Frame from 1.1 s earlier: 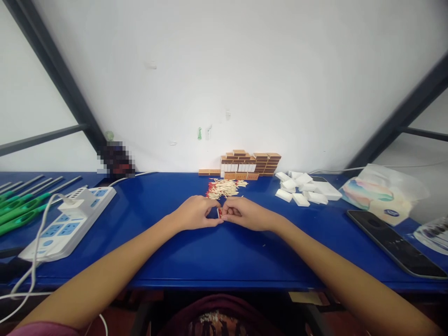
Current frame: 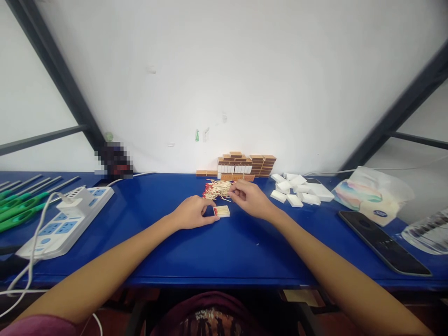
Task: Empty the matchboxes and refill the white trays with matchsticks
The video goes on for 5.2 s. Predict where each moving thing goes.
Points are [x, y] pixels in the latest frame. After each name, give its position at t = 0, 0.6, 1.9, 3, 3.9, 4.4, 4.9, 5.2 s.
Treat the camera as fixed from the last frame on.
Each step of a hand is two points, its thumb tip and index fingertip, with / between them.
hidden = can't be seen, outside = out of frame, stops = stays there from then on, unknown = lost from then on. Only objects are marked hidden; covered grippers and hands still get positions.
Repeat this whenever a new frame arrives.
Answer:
red-tipped matchstick: [225, 190] [220, 207] hidden hidden hidden hidden hidden hidden
left hand: [219, 217]/[216, 211] [219, 218]/[216, 210] [220, 219]/[219, 210] [223, 220]/[222, 204] [215, 200]/[215, 188] [210, 197]/[212, 187] stops
right hand: [230, 194]/[231, 197] [225, 210]/[227, 213] [236, 186]/[235, 189] unknown

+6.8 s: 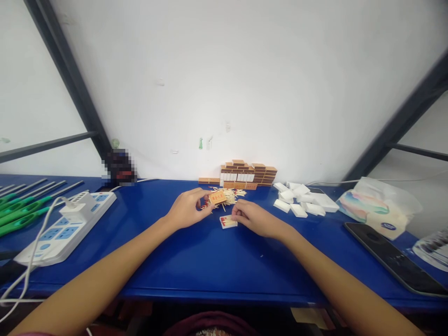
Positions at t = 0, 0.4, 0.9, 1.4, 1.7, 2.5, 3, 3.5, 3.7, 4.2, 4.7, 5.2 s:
white matchbox tray: [228, 221] [228, 221] [228, 221] [229, 222] [235, 208] [236, 212] [235, 209] [235, 203] [236, 204] [236, 203] [235, 206] [233, 198]
orange matchbox sleeve: [217, 197] [218, 197] [218, 199] [215, 202] [215, 205] [217, 210] [217, 204] [217, 201] [217, 200] [218, 201] [220, 204] [218, 198]
left hand: [213, 206]/[215, 195] [212, 206]/[215, 196] [212, 207]/[215, 197] [210, 209]/[212, 203] [210, 213]/[214, 201] [213, 215]/[215, 203] [213, 209]/[213, 199] [213, 206]/[214, 197] [213, 205]/[213, 196] [213, 207]/[214, 198] [215, 209]/[215, 199] [216, 205]/[214, 196]
right hand: [233, 216]/[236, 219] [230, 219]/[231, 221] [228, 219]/[230, 222] [232, 230]/[233, 219] [236, 217]/[235, 205] [239, 216]/[233, 206] [238, 210]/[233, 203] [239, 207]/[235, 199] [239, 207]/[236, 199] [239, 205]/[235, 198] [236, 206]/[233, 201] [234, 197]/[235, 193]

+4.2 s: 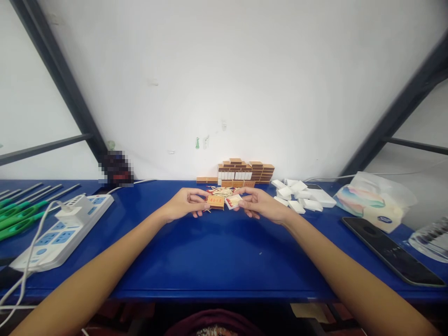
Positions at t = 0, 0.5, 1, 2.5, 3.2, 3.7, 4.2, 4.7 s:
white matchbox tray: [234, 202] [233, 204] [231, 197] [214, 213] hidden hidden hidden hidden
orange matchbox sleeve: [216, 201] [218, 204] [216, 197] [218, 208] [220, 216] [218, 212] [217, 205] [219, 208]
left hand: [211, 207]/[212, 197] [213, 208]/[213, 198] [214, 205]/[212, 196] [221, 217]/[222, 198] [222, 232]/[224, 204] [224, 230]/[220, 206] [222, 218]/[219, 203] [220, 221]/[219, 207]
right hand: [237, 203]/[233, 197] [234, 205]/[231, 199] [232, 196]/[232, 192] [222, 208]/[210, 202] [222, 218]/[212, 218] [219, 224]/[215, 203] [224, 215]/[221, 202] [222, 218]/[223, 207]

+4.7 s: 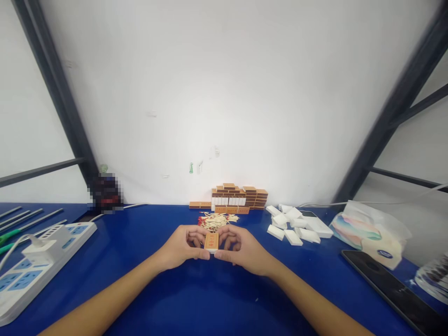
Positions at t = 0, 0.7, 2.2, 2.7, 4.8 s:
orange matchbox sleeve: [211, 241] [214, 231] [201, 196] [205, 202] [206, 203]
left hand: [212, 258]/[212, 239] [214, 244]/[211, 223] [203, 201]/[199, 194] [203, 205]/[205, 202] [205, 244]/[206, 242]
right hand: [214, 255]/[215, 239] [215, 245]/[219, 231] [217, 252]/[217, 256] [219, 257]/[216, 261] unknown

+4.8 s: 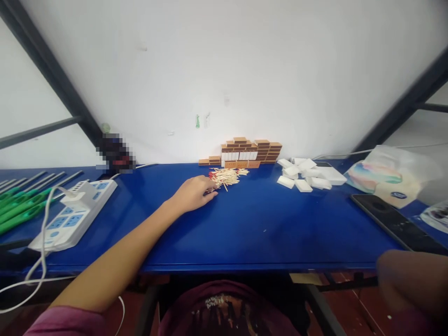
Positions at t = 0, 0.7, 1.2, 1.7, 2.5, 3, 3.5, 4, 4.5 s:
white matchbox tray: [286, 182] [286, 182] [286, 182] [275, 176] [226, 202] [226, 203] [228, 204] [222, 196] [220, 198]
small pinch of matchsticks: hidden hidden hidden hidden hidden hidden hidden [220, 188] [220, 197]
left hand: [214, 193]/[215, 192] [214, 195]/[215, 193] [214, 192]/[216, 190] [216, 194]/[218, 191] [224, 209]/[222, 198] [225, 211]/[219, 205] [225, 212]/[219, 206] [219, 203]/[215, 197] [219, 205]/[213, 200]

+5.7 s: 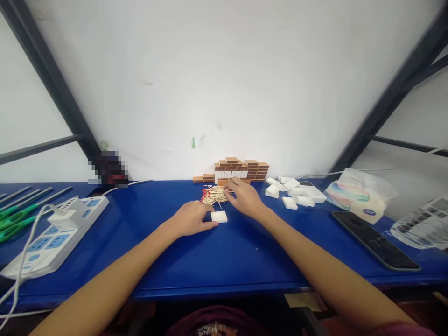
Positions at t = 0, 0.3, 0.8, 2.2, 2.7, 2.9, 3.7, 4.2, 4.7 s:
bunch of red-tipped matchsticks: hidden hidden [210, 192] [215, 215] stops
right hand: [226, 191]/[225, 191] [214, 197]/[215, 191] [214, 194]/[217, 197] [218, 218]/[218, 217] [218, 216]/[221, 216] [218, 215]/[221, 216] [219, 215]/[222, 217] [218, 217]/[220, 219] [220, 212]/[221, 215]

